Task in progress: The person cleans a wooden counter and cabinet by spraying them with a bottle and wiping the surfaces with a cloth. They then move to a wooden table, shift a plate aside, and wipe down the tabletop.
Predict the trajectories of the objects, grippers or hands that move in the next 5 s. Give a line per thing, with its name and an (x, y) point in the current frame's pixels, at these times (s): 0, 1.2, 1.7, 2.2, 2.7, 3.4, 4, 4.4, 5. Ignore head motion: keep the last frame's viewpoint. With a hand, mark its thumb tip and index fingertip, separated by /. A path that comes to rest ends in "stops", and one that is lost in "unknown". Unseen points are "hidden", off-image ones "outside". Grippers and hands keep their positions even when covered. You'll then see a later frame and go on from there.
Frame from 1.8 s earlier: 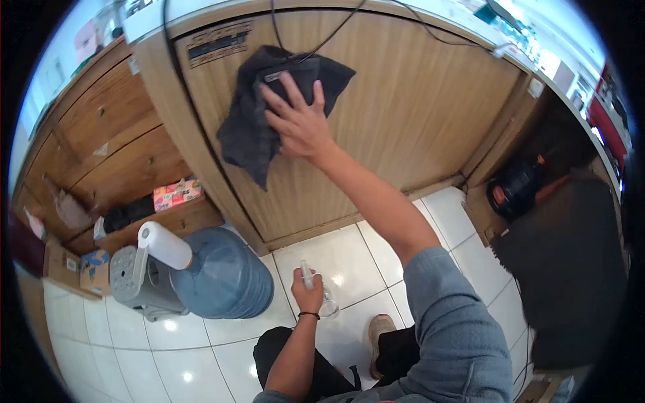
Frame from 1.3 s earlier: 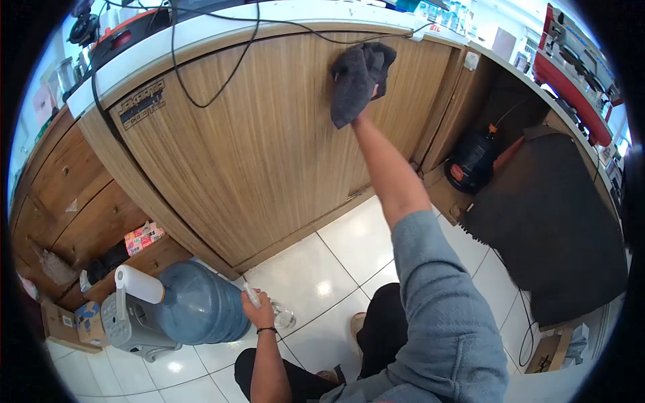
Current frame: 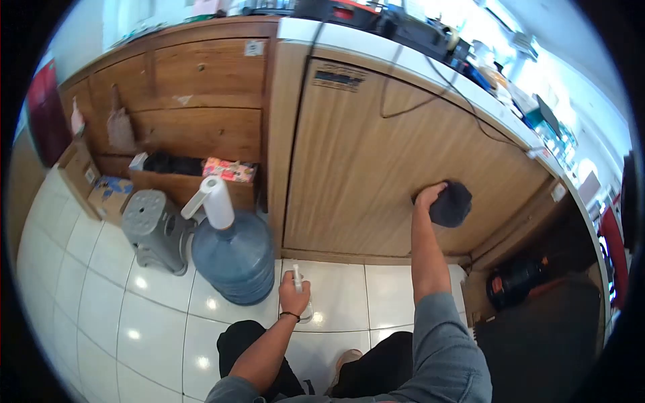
dark gray cloth: (450, 204) (291, 135) (292, 232) (355, 261) (404, 268) (411, 361) (276, 380) (127, 271) (35, 124)
clear spray bottle: (300, 293) (311, 285) (311, 302) (312, 311) (306, 319) outside hidden hidden hidden
left hand: (304, 282)/(299, 278) (315, 285)/(307, 278) (315, 298)/(308, 288) (316, 307)/(312, 296) (312, 316)/(300, 304) outside unknown
right hand: (443, 181)/(433, 183) (298, 139)/(275, 123) (292, 244)/(280, 232) (360, 261)/(349, 254) (400, 285)/(401, 279) (406, 370)/(410, 364) (260, 364)/(283, 373) (121, 240)/(124, 261) (36, 107)/(36, 119)

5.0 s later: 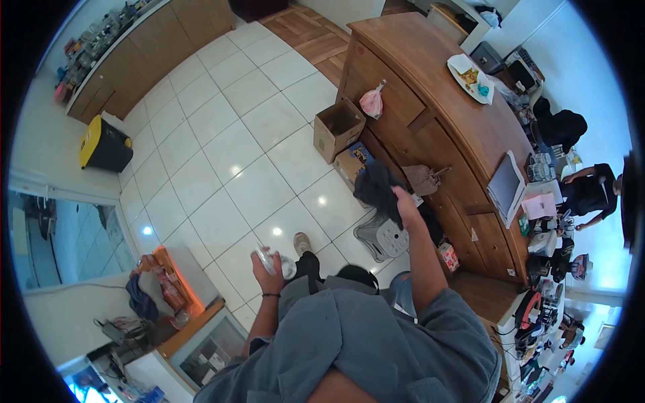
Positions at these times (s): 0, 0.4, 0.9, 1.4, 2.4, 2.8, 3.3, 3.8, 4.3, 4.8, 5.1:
dark gray cloth: (378, 190) (371, 79) (375, 39) (378, 33) (463, 134) (456, 128) (385, 46) stops
clear spray bottle: (275, 264) (241, 158) (268, 76) (292, 45) (325, 56) (319, 62) (355, 30) (366, 39) stops
white plate with food and napkins: (471, 79) (471, 79) (471, 79) (471, 79) (471, 79) (471, 79) (471, 79) (470, 79) (474, 87) (498, 117) (508, 126)
left hand: (276, 254)/(266, 250) (243, 147)/(235, 145) (268, 70)/(262, 70) (295, 43)/(293, 40) (331, 54)/(331, 51) (325, 60)/(325, 56) (359, 34)/(367, 20) (369, 42)/(381, 30) stops
right hand: (393, 186)/(383, 189) (382, 67)/(379, 71) (355, 39)/(367, 34) (359, 22)/(373, 20) (452, 117)/(465, 124) (444, 110)/(457, 115) (364, 37)/(378, 38) (476, 96)/(472, 98) (481, 108)/(480, 107) (502, 138)/(502, 139) (513, 147)/(512, 149)

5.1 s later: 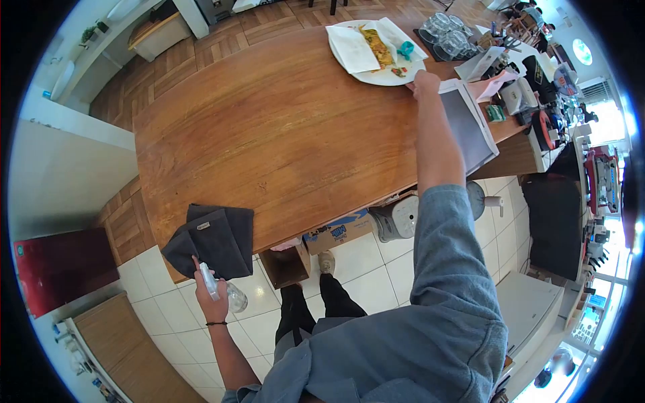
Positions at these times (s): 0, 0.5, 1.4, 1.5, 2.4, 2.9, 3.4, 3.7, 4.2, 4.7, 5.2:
dark gray cloth: (212, 242) (212, 242) (209, 239) (213, 235) (394, 136) (319, 171) (176, 183) (159, 120) (212, 210) (217, 194) (189, 94)
clear spray bottle: (222, 289) (221, 289) (216, 288) (214, 293) (228, 331) (215, 313) (180, 299) (180, 303) (181, 296) (147, 250) (153, 243)
white plate with food and napkins: (377, 51) (393, 48) stops
left hand: (220, 283)/(195, 259) (220, 282)/(197, 260) (219, 281)/(191, 255) (216, 285)/(192, 261) (227, 326)/(216, 314) (213, 307)/(204, 299) (180, 294)/(174, 289) (180, 297)/(174, 293) (177, 287)/(172, 283) (146, 240)/(143, 239) (159, 233)/(152, 231)
right hand: (417, 71)/(415, 70) (432, 66)/(431, 65) (214, 255)/(194, 235) (200, 264)/(187, 242) (382, 132)/(410, 123) (287, 192)/(310, 155) (149, 202)/(147, 172) (136, 136)/(139, 113) (185, 229)/(186, 199) (188, 212)/(190, 180) (161, 106)/(171, 83)

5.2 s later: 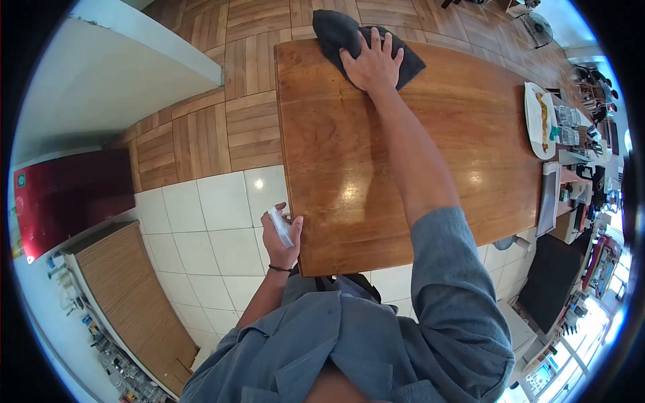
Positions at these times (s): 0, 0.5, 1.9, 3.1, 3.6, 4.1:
dark gray cloth: (366, 51) (429, 183) (445, 122) (469, 67) (501, 147) (515, 201)
right hand: (342, 52)/(361, 30) (411, 193)/(433, 168) (427, 124)/(449, 107) (453, 60)/(468, 52) (493, 143)/(507, 136) (508, 201)/(522, 197)

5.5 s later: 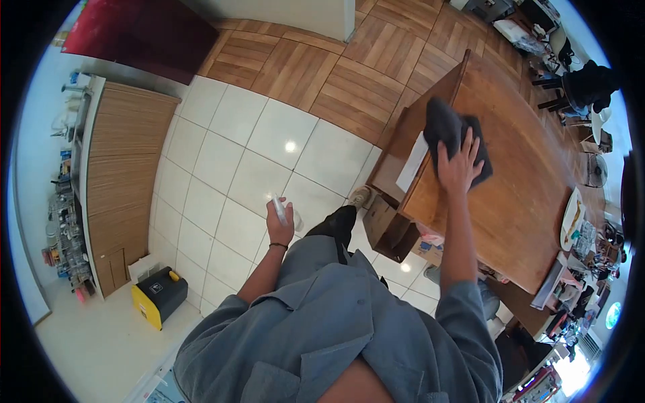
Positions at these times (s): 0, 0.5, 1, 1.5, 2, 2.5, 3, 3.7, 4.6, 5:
dark gray cloth: (456, 144) (432, 200) (458, 111) (485, 84) (526, 113) (488, 76) (469, 62) (487, 58) (436, 96) (467, 78)
clear spray bottle: (285, 215) (259, 145) (295, 24) outside (489, 6) (532, 32) (532, 42) (527, 60) (496, 82) (494, 79)
left hand: (289, 206)/(281, 200) (264, 136)/(259, 133) (300, 17)/(296, 13) outside (495, 10)/(496, 11) (535, 38)/(537, 41) (538, 49)/(539, 55) (523, 55)/(528, 68) (497, 78)/(493, 87) (493, 78)/(492, 83)
right hand: (442, 144)/(460, 132) (415, 205)/(435, 195) (441, 107)/(465, 108) (470, 73)/(483, 83) (524, 104)/(530, 120) (476, 65)/(495, 78) (464, 59)/(476, 73) (480, 53)/(498, 67) (437, 98)/(440, 103) (470, 87)/(475, 83)

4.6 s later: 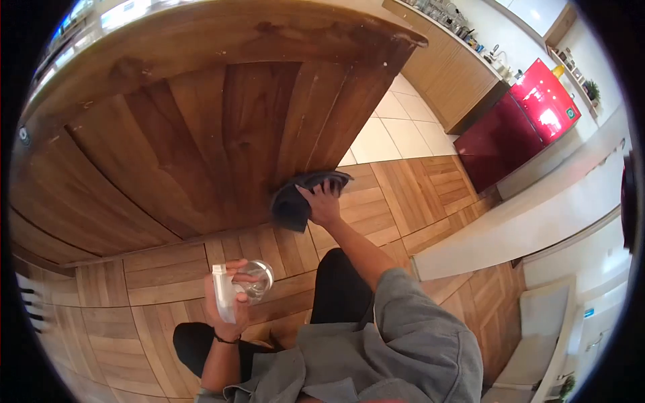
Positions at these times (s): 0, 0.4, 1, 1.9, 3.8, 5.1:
dark gray cloth: (305, 198) (338, 104) (302, 216) (293, 270) (320, 221) (308, 52)
clear spray bottle: (240, 286) (249, 293) (256, 289) (185, 265) (260, 306) (252, 301)
left hand: (244, 296)/(235, 271) (254, 283)/(247, 272) (279, 267)/(264, 261) (174, 224)/(167, 221) (263, 297)/(258, 289) (257, 298)/(250, 294)
right hand: (299, 202)/(295, 182) (320, 97)/(331, 71) (300, 228)/(296, 201) (298, 270)/(296, 244) (335, 222)/(331, 204) (251, 64)/(296, 6)

